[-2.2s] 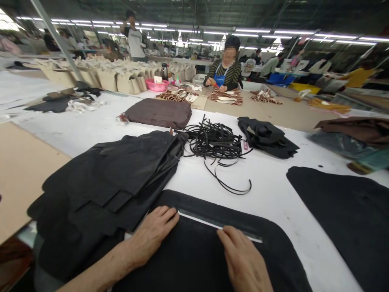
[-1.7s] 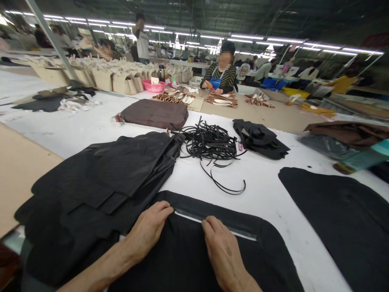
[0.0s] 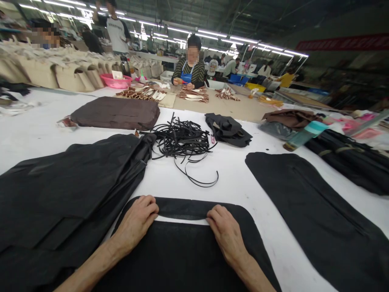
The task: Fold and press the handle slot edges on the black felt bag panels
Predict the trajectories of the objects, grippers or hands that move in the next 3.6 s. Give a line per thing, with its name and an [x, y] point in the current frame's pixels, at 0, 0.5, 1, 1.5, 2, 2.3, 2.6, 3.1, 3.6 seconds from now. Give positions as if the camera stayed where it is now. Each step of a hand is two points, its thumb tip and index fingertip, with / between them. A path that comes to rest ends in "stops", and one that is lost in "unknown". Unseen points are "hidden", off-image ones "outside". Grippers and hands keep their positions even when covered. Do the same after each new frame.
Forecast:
left hand: [156, 212]/[157, 219] [156, 208]/[158, 215] [158, 214]/[165, 217] [165, 230]/[180, 213] [152, 226]/[168, 214] [135, 226]/[154, 214] [181, 236]/[195, 219] [185, 231]/[195, 219] [198, 229]/[212, 218]
right hand: [211, 216]/[208, 222] [212, 213]/[209, 219] [212, 210]/[210, 218] [213, 209]/[211, 216] [213, 210]/[212, 217] [213, 210]/[211, 217] [208, 211]/[207, 218] [223, 217]/[223, 223] [224, 214]/[223, 215]

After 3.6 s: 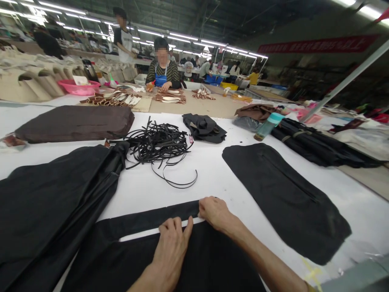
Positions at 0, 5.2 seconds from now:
black slotted felt bag panel: [170, 258] [250, 180]
left hand: [179, 232]/[192, 218] [65, 194]/[58, 187]
right hand: [203, 211]/[203, 212] [163, 222]/[162, 212]

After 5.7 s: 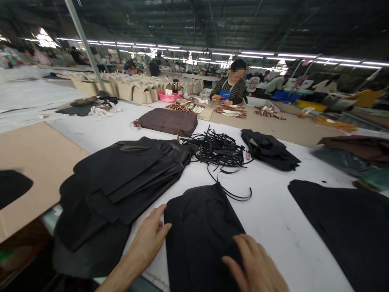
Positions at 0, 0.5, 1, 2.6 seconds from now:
black slotted felt bag panel: [207, 243] [212, 250] [213, 252] [219, 256]
left hand: [168, 224]/[167, 208] [165, 231]/[163, 218] [166, 235]/[160, 223] [179, 196]/[175, 199]
right hand: [216, 255]/[217, 237] [199, 244]/[192, 239] [201, 240]/[195, 243] [311, 266]/[321, 291]

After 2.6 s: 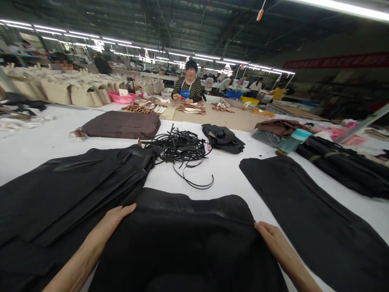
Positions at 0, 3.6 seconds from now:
black slotted felt bag panel: [188, 247] [183, 257]
left hand: [140, 204]/[137, 209] [158, 205]/[155, 213]
right hand: [255, 222]/[262, 236] [223, 212]/[226, 219]

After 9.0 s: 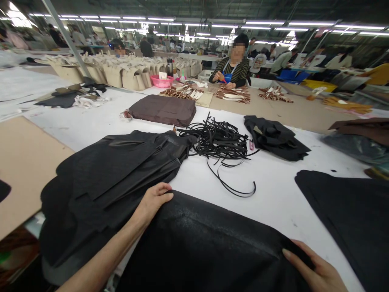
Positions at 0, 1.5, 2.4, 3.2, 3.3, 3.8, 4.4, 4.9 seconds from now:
black slotted felt bag panel: [213, 255] [214, 233] [212, 272] stops
thin black strip: [236, 192] [234, 192] outside outside [216, 286] [213, 246] [223, 245] [222, 244]
left hand: [175, 197]/[176, 191] [203, 227]/[209, 225] unknown
right hand: [286, 249]/[286, 240] [236, 193]/[233, 194] outside outside outside [261, 286]/outside [270, 261]/[275, 279] [270, 262]/[275, 281]

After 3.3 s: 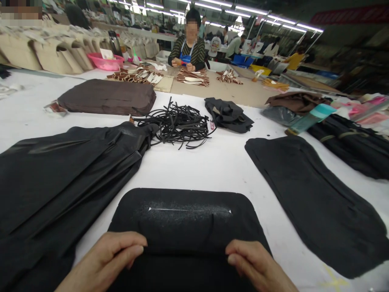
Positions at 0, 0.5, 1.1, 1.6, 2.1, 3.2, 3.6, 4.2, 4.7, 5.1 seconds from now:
thin black strip: [186, 255] [182, 223] [192, 218] [192, 218] [194, 216] [190, 216] [188, 215] [186, 214] [188, 215] [190, 217]
left hand: [144, 243]/[143, 256] [145, 242]/[137, 260] [148, 215]/[144, 223] [144, 214]/[141, 222] [140, 216]/[141, 221] [132, 230]/[153, 219] [138, 234]/[164, 217] [146, 233]/[175, 215] [149, 233]/[176, 214] [134, 231]/[149, 217]
right hand: [225, 252]/[227, 265] [219, 238]/[220, 251] [227, 215]/[232, 227] [228, 216]/[232, 228] [230, 216]/[235, 230] [235, 215]/[234, 223] [235, 216]/[234, 223] [237, 219]/[230, 219] [227, 234]/[204, 212] [251, 242]/[230, 221]

